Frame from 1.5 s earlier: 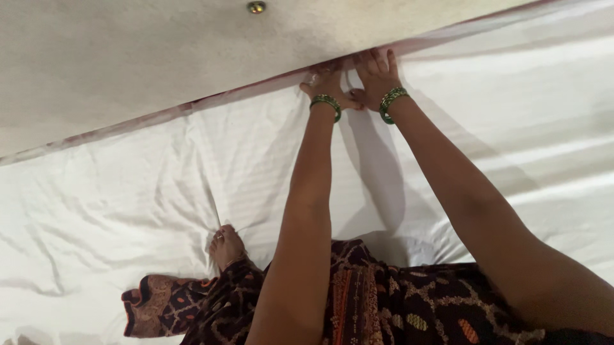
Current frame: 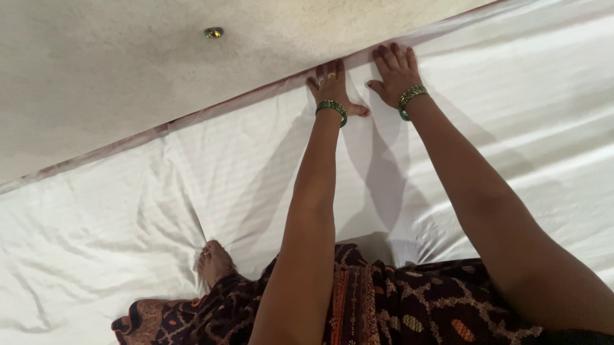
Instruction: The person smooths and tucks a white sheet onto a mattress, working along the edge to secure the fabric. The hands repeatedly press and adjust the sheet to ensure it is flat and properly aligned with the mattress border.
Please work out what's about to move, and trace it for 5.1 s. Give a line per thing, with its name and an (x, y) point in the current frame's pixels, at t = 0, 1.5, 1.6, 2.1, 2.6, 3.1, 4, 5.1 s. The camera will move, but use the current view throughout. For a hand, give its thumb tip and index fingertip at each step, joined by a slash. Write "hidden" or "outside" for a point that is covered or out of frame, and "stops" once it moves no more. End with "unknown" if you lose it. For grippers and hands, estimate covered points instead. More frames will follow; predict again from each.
left hand: (366, 117)/(337, 57) (385, 98)/(352, 47) (384, 97)/(352, 46) (381, 95)/(352, 46) (385, 98)/(350, 50) (390, 99)/(365, 46) (380, 105)/(352, 46) (371, 100)/(343, 60)
right hand: (369, 84)/(377, 51) (359, 78)/(359, 45) (358, 77)/(358, 44) (361, 84)/(362, 47) (373, 73)/(380, 40) (370, 74)/(376, 38) (352, 84)/(356, 47) (350, 76)/(357, 45)

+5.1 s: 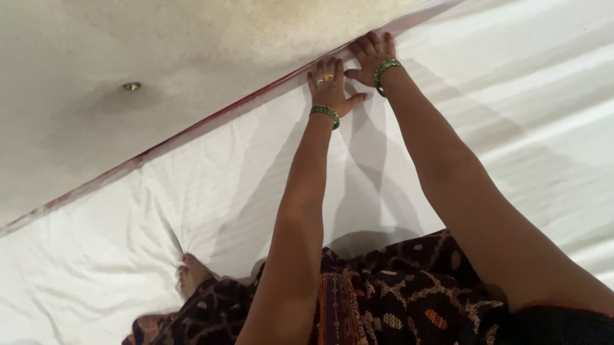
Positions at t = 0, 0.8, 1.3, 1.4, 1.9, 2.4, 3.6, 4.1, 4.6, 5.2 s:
white bed sheet: (357, 177) (360, 180) (360, 174) (360, 178) (373, 198) (380, 209) (358, 200) (340, 179) (356, 188) (353, 183)
left hand: (367, 99)/(338, 59) (369, 100)/(340, 47) (369, 101)/(339, 45) (365, 102)/(340, 47) (356, 131)/(333, 77) (358, 147)/(339, 96) (350, 142)/(318, 89) (337, 122)/(307, 74) (337, 108)/(305, 79) (357, 115)/(327, 70)
right hand: (347, 74)/(353, 42) (351, 81)/(348, 50) (348, 79)/(346, 55) (350, 85)/(348, 61) (344, 109)/(344, 80) (339, 135)/(326, 109) (362, 108)/(367, 77) (343, 93)/(346, 63) (334, 96)/(337, 68) (333, 83)/(331, 58)

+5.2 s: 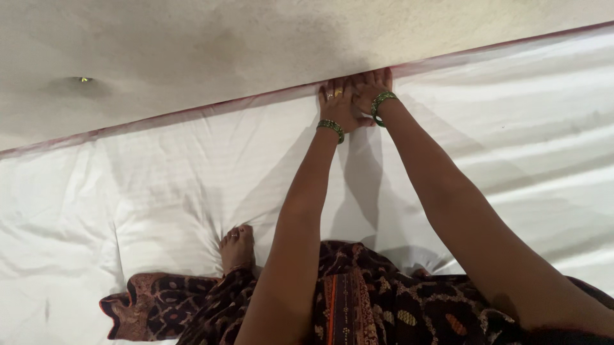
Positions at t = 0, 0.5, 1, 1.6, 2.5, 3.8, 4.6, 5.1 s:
white bed sheet: (357, 192) (370, 192) (364, 190) (372, 193) (370, 191) (360, 175) (381, 188) (376, 196)
left hand: (374, 127)/(352, 81) (371, 125)/(350, 76) (373, 117)/(353, 69) (381, 120)/(360, 70) (370, 108)/(363, 74) (380, 116)/(352, 64) (376, 106)/(348, 67) (369, 104)/(353, 70)
right hand: (353, 95)/(354, 72) (361, 107)/(363, 79) (361, 103)/(365, 72) (365, 109)/(364, 79) (366, 98)/(369, 71) (358, 79)/(363, 57) (361, 90)/(364, 67) (360, 99)/(362, 74)

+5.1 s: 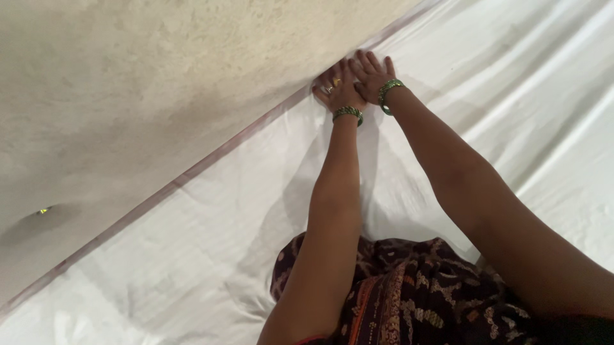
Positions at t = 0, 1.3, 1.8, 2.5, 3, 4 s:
white bed sheet: (389, 182) (373, 172) (373, 168) (367, 166) (368, 162) (376, 167)
left hand: (365, 90)/(343, 57) (367, 86)/(325, 47) (363, 81)/(326, 44) (352, 89)/(326, 52) (342, 81)/(311, 55) (357, 86)/(337, 52)
right hand: (355, 85)/(352, 60) (334, 74)/(330, 51) (336, 71)/(335, 47) (334, 80)/(333, 50) (352, 78)/(350, 50) (352, 87)/(343, 56)

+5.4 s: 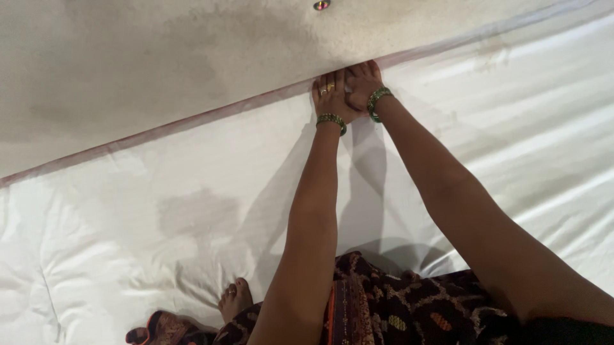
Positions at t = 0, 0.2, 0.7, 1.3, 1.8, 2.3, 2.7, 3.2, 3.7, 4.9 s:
white bed sheet: (365, 187) (366, 186) (363, 186) (358, 180) (360, 192) (357, 194) (362, 192) (374, 192) (364, 196) (365, 201)
left hand: (371, 115)/(338, 64) (370, 115)/(335, 65) (366, 117)/(334, 66) (369, 115)/(344, 56) (362, 125)/(332, 69) (363, 127)/(334, 71) (375, 123)/(353, 66) (372, 121)/(346, 65) (367, 125)/(340, 72) (372, 129)/(344, 73)
right hand: (345, 97)/(345, 72) (348, 101)/(343, 76) (355, 97)/(358, 64) (348, 89)/(349, 59) (362, 100)/(367, 66) (358, 102)/(364, 66) (353, 100)/(357, 64) (353, 99)/(359, 65) (352, 109)/(359, 64) (358, 114)/(366, 67)

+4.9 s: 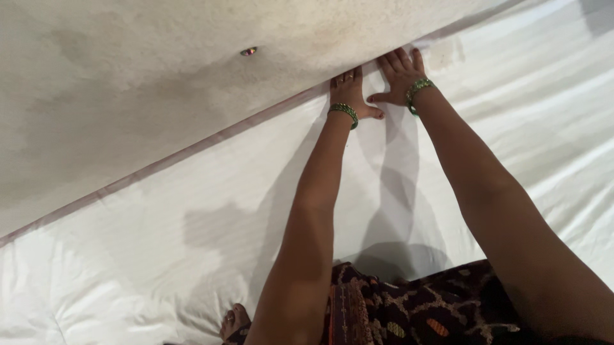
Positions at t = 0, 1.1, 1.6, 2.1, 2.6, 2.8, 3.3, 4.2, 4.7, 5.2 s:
white bed sheet: (369, 192) (375, 194) (378, 191) (371, 190) (371, 189) (369, 186) (370, 189) (360, 181) (352, 186) (371, 220)
left hand: (381, 118)/(356, 59) (393, 120)/(368, 61) (384, 123)/(362, 59) (384, 122)/(370, 57) (385, 109)/(370, 51) (386, 111)/(365, 58) (381, 114)/(356, 56) (369, 127)/(352, 73) (360, 138)/(352, 72) (361, 168)/(333, 115)
right hand: (368, 102)/(381, 53) (374, 101)/(374, 53) (366, 102)/(382, 56) (369, 104)/(378, 52) (369, 98)/(377, 47) (367, 101)/(377, 47) (363, 100)/(370, 51) (353, 94)/(362, 48) (349, 101)/(355, 58) (341, 141)/(329, 108)

